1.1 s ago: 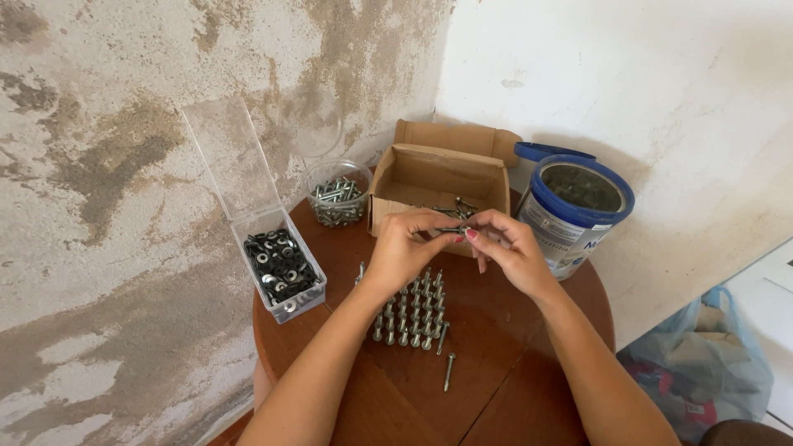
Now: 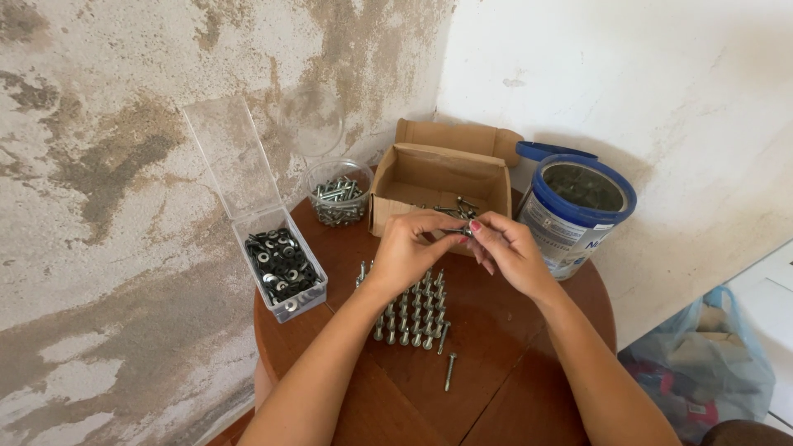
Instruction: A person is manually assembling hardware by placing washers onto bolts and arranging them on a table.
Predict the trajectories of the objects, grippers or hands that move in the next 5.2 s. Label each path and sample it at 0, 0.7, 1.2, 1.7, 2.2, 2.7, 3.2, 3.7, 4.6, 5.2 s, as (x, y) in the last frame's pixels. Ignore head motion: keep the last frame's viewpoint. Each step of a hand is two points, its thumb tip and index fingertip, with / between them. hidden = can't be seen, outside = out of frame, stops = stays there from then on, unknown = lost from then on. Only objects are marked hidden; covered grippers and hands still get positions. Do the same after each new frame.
silver bolt with washer: (456, 230) (456, 232) (460, 235) (454, 231) (459, 235) (454, 231) (456, 232) (467, 221) (464, 221) (488, 192)
left hand: (463, 239)/(467, 225) (464, 241)/(468, 227) (465, 242)/(471, 228) (461, 240)/(466, 226) (466, 243)/(471, 228) (463, 241)/(467, 226) (470, 243)/(468, 214) (468, 223)/(464, 206) (467, 222)/(457, 203) (426, 186)/(412, 165)
right hand: (473, 223)/(465, 240) (473, 227)/(464, 236) (475, 222)/(469, 254) (470, 229)/(462, 232) (472, 222)/(465, 253) (470, 227)/(464, 236) (478, 219)/(467, 248) (469, 231)/(452, 224) (459, 235)/(451, 230) (490, 203)/(489, 202)

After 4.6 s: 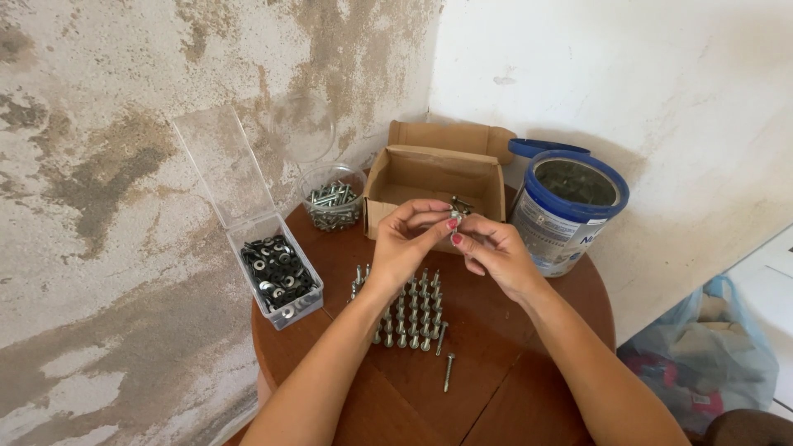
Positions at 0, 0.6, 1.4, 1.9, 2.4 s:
silver bolt with washer: (456, 222) (479, 191) (430, 201) hidden hidden
left hand: (458, 222)/(448, 204) (415, 188)/(401, 168) (330, 233)/(326, 215) (122, 348)/(77, 276) (215, 375)/(207, 302)
right hand: (452, 236)/(444, 231) (482, 203)/(481, 201) (437, 194)/(437, 190) (397, 219)/(388, 191) (573, 291)/(518, 192)

